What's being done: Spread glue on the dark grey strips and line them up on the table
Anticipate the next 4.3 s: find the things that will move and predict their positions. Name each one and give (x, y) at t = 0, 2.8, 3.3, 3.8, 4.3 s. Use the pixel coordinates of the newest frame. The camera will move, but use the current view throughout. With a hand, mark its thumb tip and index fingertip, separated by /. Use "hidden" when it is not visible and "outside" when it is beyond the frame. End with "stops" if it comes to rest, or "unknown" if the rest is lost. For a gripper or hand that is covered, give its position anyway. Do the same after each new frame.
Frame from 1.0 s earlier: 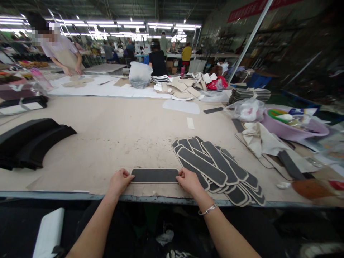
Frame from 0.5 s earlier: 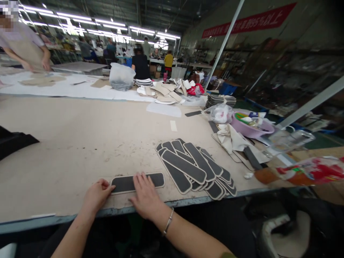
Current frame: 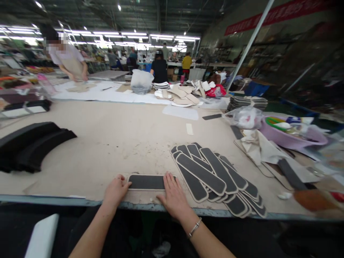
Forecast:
dark grey strip with beige border: (152, 182) (220, 163) (205, 160) (200, 160) (209, 155)
bunch of grey strips with beige backs: (200, 173) (205, 173) (201, 172) (198, 176) (196, 181)
right hand: (158, 196)/(164, 176) (219, 167)/(228, 161) (207, 166)/(209, 162) (198, 168)/(202, 159) (208, 158)/(208, 154)

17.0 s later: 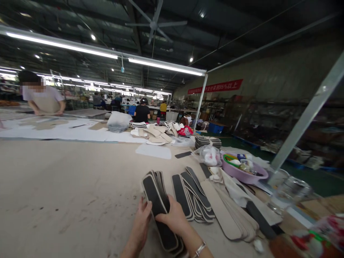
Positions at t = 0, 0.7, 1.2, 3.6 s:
stack of dark grey strips: (161, 209) (156, 211) outside (161, 199)
small cream paper slip: (124, 219) (124, 219) (124, 219) (120, 193)
right hand: (159, 217)/(161, 199) (146, 236)/(155, 209) outside (174, 222)/(168, 198)

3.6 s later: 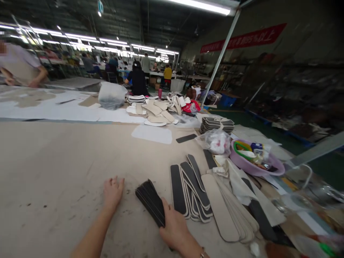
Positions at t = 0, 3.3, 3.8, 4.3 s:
stack of dark grey strips: (153, 206) (159, 142) stops
stack of dark grey strips: (189, 190) (180, 194) (186, 196) (188, 200)
left hand: (123, 181)/(118, 178) (169, 188)/(166, 186) (169, 192)/(164, 185) (170, 192)/(171, 189)

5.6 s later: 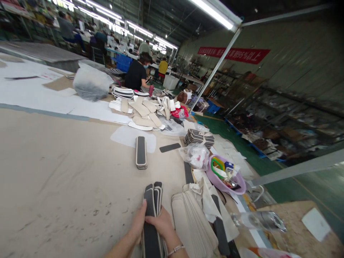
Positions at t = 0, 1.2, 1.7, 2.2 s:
stack of dark grey strips: (153, 219) (153, 197) (150, 197) (149, 189)
left hand: (144, 201)/(151, 202) (152, 216)/(147, 185) (151, 214)/(143, 189) (147, 188)/(143, 180)
right hand: (147, 219)/(151, 209) (144, 215)/(151, 194) (142, 211)/(149, 189) (139, 207)/(146, 189)

